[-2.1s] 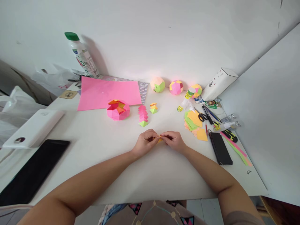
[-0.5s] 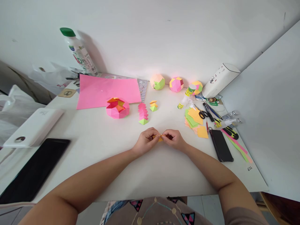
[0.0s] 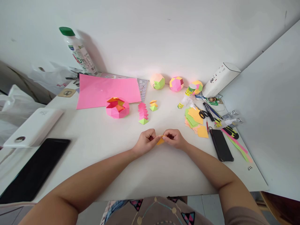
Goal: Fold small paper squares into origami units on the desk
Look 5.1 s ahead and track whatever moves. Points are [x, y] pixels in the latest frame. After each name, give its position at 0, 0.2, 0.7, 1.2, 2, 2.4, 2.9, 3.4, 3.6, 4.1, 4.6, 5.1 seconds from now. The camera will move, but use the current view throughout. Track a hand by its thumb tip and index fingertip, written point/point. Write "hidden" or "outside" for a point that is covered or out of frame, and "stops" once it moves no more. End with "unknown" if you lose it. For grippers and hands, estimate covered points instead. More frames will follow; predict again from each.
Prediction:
small orange origami paper: [160, 141] [160, 140] [162, 140] [161, 134] stops
left hand: [161, 136]/[151, 141] [158, 131]/[153, 137] [161, 137]/[158, 141] [159, 132]/[157, 135] [160, 135]/[162, 132] [161, 135]/[162, 131] [162, 135]/[161, 131] [161, 135]/[161, 131] [161, 135]/[161, 131] [162, 133]/[160, 130] [160, 134]/[162, 129] [162, 133]/[162, 134]
right hand: [163, 138]/[166, 140] [162, 138]/[166, 140] [164, 136]/[165, 138] [165, 133]/[162, 131] stops

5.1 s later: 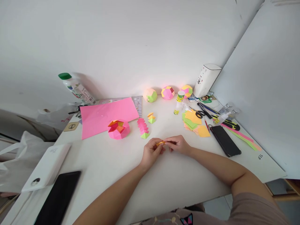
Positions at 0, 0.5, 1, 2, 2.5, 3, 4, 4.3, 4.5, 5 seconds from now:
right hand: [166, 143]/[162, 142] [166, 143]/[162, 144] [166, 144]/[164, 145] [165, 145]/[165, 147] [165, 145]/[165, 146] [166, 145]/[166, 146] [166, 143]/[169, 142] [166, 143]/[168, 142] [166, 143]/[168, 142] [165, 143]/[165, 142]

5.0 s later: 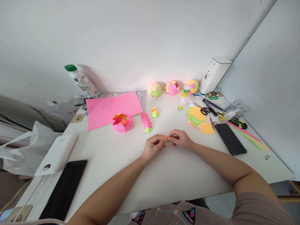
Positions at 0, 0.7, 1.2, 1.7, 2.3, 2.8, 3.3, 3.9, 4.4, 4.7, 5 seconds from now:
left hand: [166, 140]/[168, 140] [166, 141]/[168, 142] [167, 141]/[166, 143] [167, 141]/[164, 144] [161, 135]/[163, 147] [163, 136]/[164, 143] [162, 136]/[163, 144] [163, 136]/[165, 144] [164, 137]/[166, 142] stops
right hand: [169, 138]/[169, 138] [169, 140]/[168, 139] [169, 142]/[169, 143] [169, 142]/[170, 144] [171, 140]/[170, 141] [167, 146]/[166, 140] [170, 142]/[168, 141] [171, 140]/[169, 141] [170, 142]/[168, 141] [170, 143]/[165, 142] [170, 143]/[165, 145]

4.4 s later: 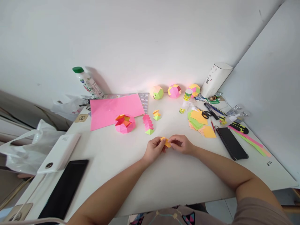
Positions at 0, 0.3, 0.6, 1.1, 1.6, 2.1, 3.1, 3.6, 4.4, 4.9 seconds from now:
left hand: [166, 139]/[167, 144] [165, 138]/[166, 144] [167, 140]/[167, 145] [167, 140]/[171, 141] [168, 143]/[172, 142] [170, 146]/[172, 143] [169, 143]/[168, 145] [169, 143]/[167, 146] [167, 141]/[168, 143] [167, 141]/[168, 137]

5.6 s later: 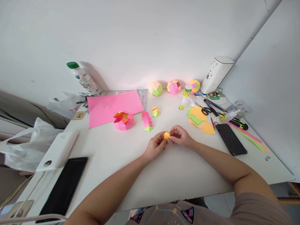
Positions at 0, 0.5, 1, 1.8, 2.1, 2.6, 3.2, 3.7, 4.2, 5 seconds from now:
left hand: [166, 140]/[169, 134] [167, 144]/[170, 133] [164, 139]/[166, 133] [166, 137]/[165, 142] [166, 136]/[165, 140] [165, 140]/[168, 133] [165, 141]/[166, 130] [167, 144]/[169, 133] stops
right hand: [170, 138]/[171, 133] [170, 143]/[170, 143] [172, 139]/[171, 138] [171, 140]/[169, 137] [171, 142]/[168, 142] [170, 140]/[168, 141] [170, 139]/[170, 134] [171, 144]/[169, 142] [171, 139]/[172, 137] [170, 141]/[170, 141]

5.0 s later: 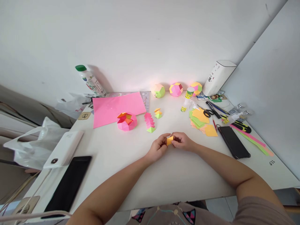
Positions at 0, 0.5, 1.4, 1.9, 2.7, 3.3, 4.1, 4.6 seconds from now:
left hand: [167, 146]/[171, 135] [171, 141]/[172, 140] [170, 139]/[170, 142] [170, 140]/[170, 143] [170, 141]/[171, 143] [170, 138]/[169, 142] [169, 137]/[168, 143] [170, 139]/[167, 145]

